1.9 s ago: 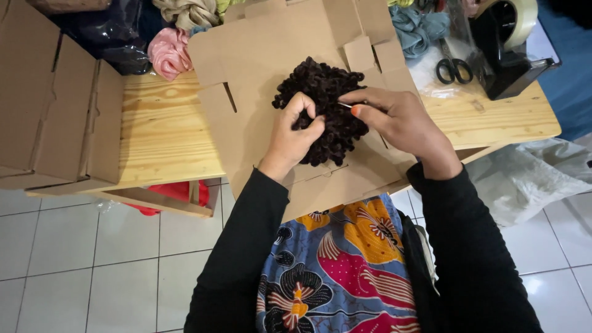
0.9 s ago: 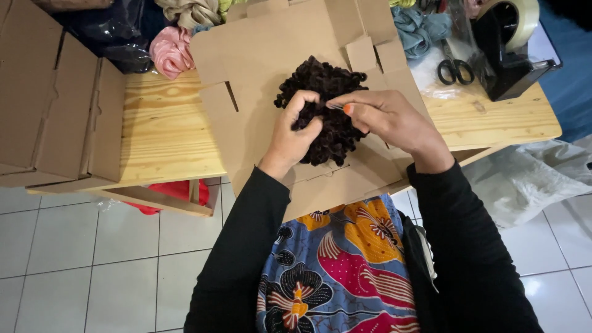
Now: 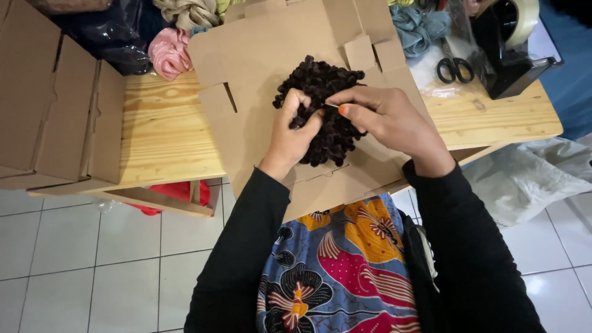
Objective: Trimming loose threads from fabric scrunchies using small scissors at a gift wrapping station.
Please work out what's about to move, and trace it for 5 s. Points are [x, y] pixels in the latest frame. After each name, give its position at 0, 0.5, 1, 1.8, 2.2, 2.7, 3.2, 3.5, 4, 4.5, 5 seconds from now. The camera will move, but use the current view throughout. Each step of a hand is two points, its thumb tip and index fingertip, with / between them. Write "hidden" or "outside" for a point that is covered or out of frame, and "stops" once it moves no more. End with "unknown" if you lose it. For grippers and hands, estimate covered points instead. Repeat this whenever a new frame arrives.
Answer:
dark brown ruffled scrunchie: [322, 109] [322, 108] [322, 107] [323, 108] [322, 108] [321, 95] [304, 62] [301, 27] outside [294, 12] [294, 4]
small thread snips: [334, 106] [342, 100] [332, 113] [346, 95] [333, 105] [347, 92] [329, 64] [320, 19] outside [309, 8] [310, 9]
left hand: [321, 108]/[309, 106] [319, 107]/[307, 89] [318, 117]/[308, 98] [315, 115]/[326, 100] [315, 108]/[318, 116] [308, 101]/[298, 102] [294, 66]/[285, 65] [287, 37]/[282, 29] [292, 6]/[278, 2] [302, 17]/outside [300, 19]/outside
right hand: [343, 105]/[326, 98] [349, 99]/[335, 90] [341, 108]/[322, 94] [355, 98]/[340, 86] [342, 103]/[326, 96] [353, 89]/[341, 81] [339, 66]/[323, 56] [330, 14]/[313, 27] outside/[306, 6] [317, 7]/[303, 4] [316, 8]/outside

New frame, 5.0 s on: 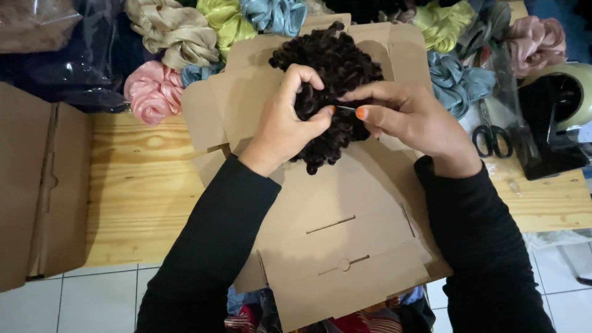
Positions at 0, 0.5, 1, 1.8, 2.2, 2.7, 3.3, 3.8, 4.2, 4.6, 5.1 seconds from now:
dark brown ruffled scrunchie: [328, 94] [327, 96] [326, 102] [327, 104] [327, 105] [328, 104] [325, 106] [328, 107] [330, 105] [330, 105] [334, 110]
small thread snips: [349, 109] [349, 104] [366, 109] [355, 120] [349, 116] [364, 117] [354, 119] [351, 114] [368, 100] [351, 133] [364, 115]
left hand: [333, 111]/[319, 84] [335, 112]/[321, 86] [316, 107]/[321, 85] [333, 115]/[315, 94] [334, 117]/[317, 91] [328, 111]/[324, 88] [329, 112]/[327, 112] [340, 124]/[327, 114] [317, 117]/[315, 101] [317, 119]/[325, 100] [338, 126]/[329, 124]
right hand: [357, 111]/[345, 96] [357, 103]/[343, 98] [378, 112]/[358, 101] [363, 122]/[344, 108] [358, 119]/[342, 102] [370, 118]/[355, 108] [366, 118]/[345, 104] [359, 118]/[344, 112] [380, 106]/[364, 100] [363, 132]/[341, 116] [375, 116]/[353, 102]

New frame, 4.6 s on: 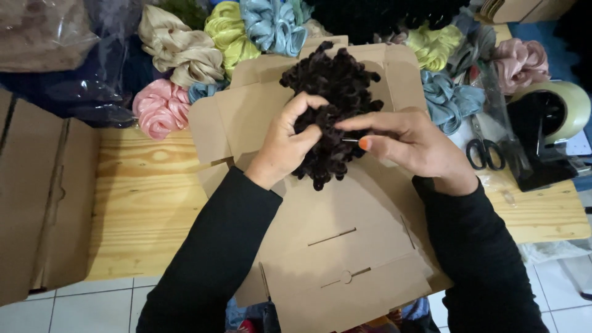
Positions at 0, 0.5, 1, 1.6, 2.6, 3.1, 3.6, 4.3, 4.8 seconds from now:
small thread snips: [352, 141] [366, 122] [354, 123] [360, 126] [355, 125] [357, 124] [368, 110] [359, 127] [373, 112]
left hand: [317, 126]/[326, 106] [340, 132]/[330, 130] [343, 139]/[335, 124] [329, 120]/[320, 110] [340, 135]/[328, 123] [343, 142]/[331, 124] [323, 130]/[322, 114] [335, 128]/[319, 105] [333, 129]/[334, 105]
right hand: [365, 140]/[342, 124] [378, 124]/[355, 109] [364, 125]/[346, 117] [373, 130]/[350, 114] [367, 127]/[347, 115] [367, 129]/[349, 123] [382, 116]/[363, 109] [372, 129]/[351, 117] [384, 116]/[368, 111]

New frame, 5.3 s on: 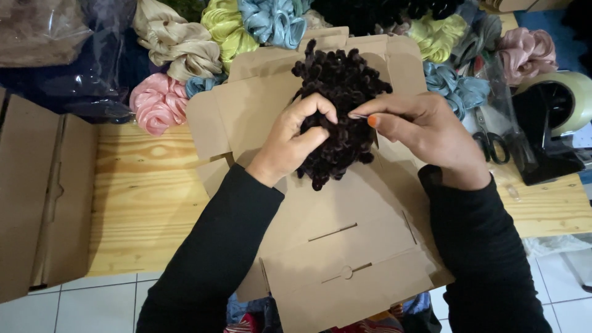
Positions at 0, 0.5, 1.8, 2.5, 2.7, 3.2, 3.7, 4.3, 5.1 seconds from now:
dark brown ruffled scrunchie: [339, 111] [338, 111] [333, 114] [261, 163] [258, 167] [255, 175] [258, 192] [271, 201] [348, 189]
small thread snips: [362, 117] [356, 117] [362, 106] [279, 166] [274, 165] [266, 178] [276, 202] [307, 217] [386, 205]
left hand: [330, 131]/[334, 121] [339, 128]/[333, 98] [333, 126]/[324, 97] [257, 170]/[234, 163] [255, 180]/[230, 164] [242, 186]/[223, 177] [250, 210]/[227, 194] [261, 226]/[235, 208] [339, 210]/[338, 189]
right hand: [380, 121]/[363, 115] [366, 117]/[347, 105] [376, 108]/[358, 104] [289, 164]/[271, 165] [285, 165]/[265, 165] [271, 177]/[255, 178] [284, 200]/[264, 199] [316, 216]/[293, 206] [400, 209]/[376, 196]

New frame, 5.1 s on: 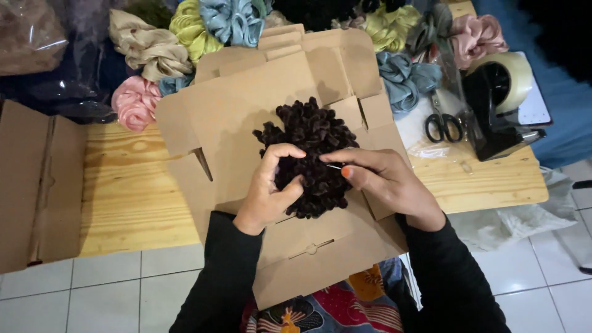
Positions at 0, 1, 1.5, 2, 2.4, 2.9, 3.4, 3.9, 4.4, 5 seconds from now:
dark brown ruffled scrunchie: [309, 157] [328, 155] [335, 158] stops
small thread snips: [336, 166] [358, 173] [339, 175] [362, 176] [355, 166] [341, 177] [353, 186] [360, 179] [350, 168] [354, 174]
left hand: [301, 177]/[299, 156] [326, 171]/[308, 145] [339, 184]/[318, 125] [338, 182]/[330, 150] [342, 183]/[323, 135] [342, 186]/[320, 129] [336, 189]/[309, 160] [335, 186]/[327, 175] [334, 187]/[333, 179] [339, 189]/[322, 183]
right hand: [347, 170]/[328, 159] [365, 173]/[346, 165] [352, 180]/[336, 161] [361, 180]/[345, 165] [360, 180]/[345, 156] [350, 180]/[335, 163] [360, 187]/[347, 177] [369, 183]/[353, 172] [358, 171]/[344, 161] [359, 177]/[348, 170]

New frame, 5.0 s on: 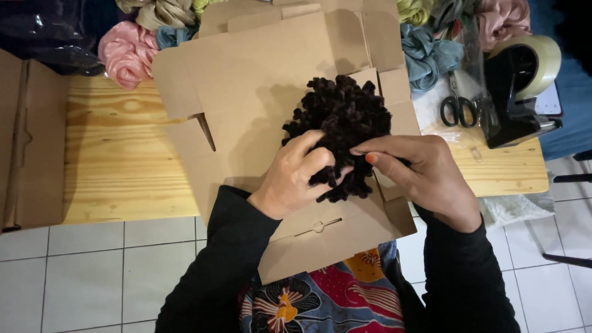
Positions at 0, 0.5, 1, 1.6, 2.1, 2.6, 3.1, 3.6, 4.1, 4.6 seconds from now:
small thread snips: [362, 154] [363, 155] [367, 155] [375, 143] [360, 178] [384, 147] [371, 150] [347, 174] [368, 163] [364, 148]
left hand: [343, 170]/[326, 163] [331, 162]/[319, 157] [325, 165]/[328, 160] [338, 162]/[326, 157] [336, 160]/[333, 129] [331, 157]/[338, 158] [328, 159]/[333, 157] [328, 153]/[304, 136] [316, 156]/[311, 140] [320, 156]/[328, 151]
right hand: [368, 157]/[355, 149] [371, 159]/[357, 149] [376, 160]/[363, 148] [383, 149]/[380, 114] [367, 186]/[353, 170] [393, 154]/[373, 140] [380, 154]/[362, 146] [358, 178]/[340, 161] [379, 167]/[361, 143] [371, 149]/[366, 127]

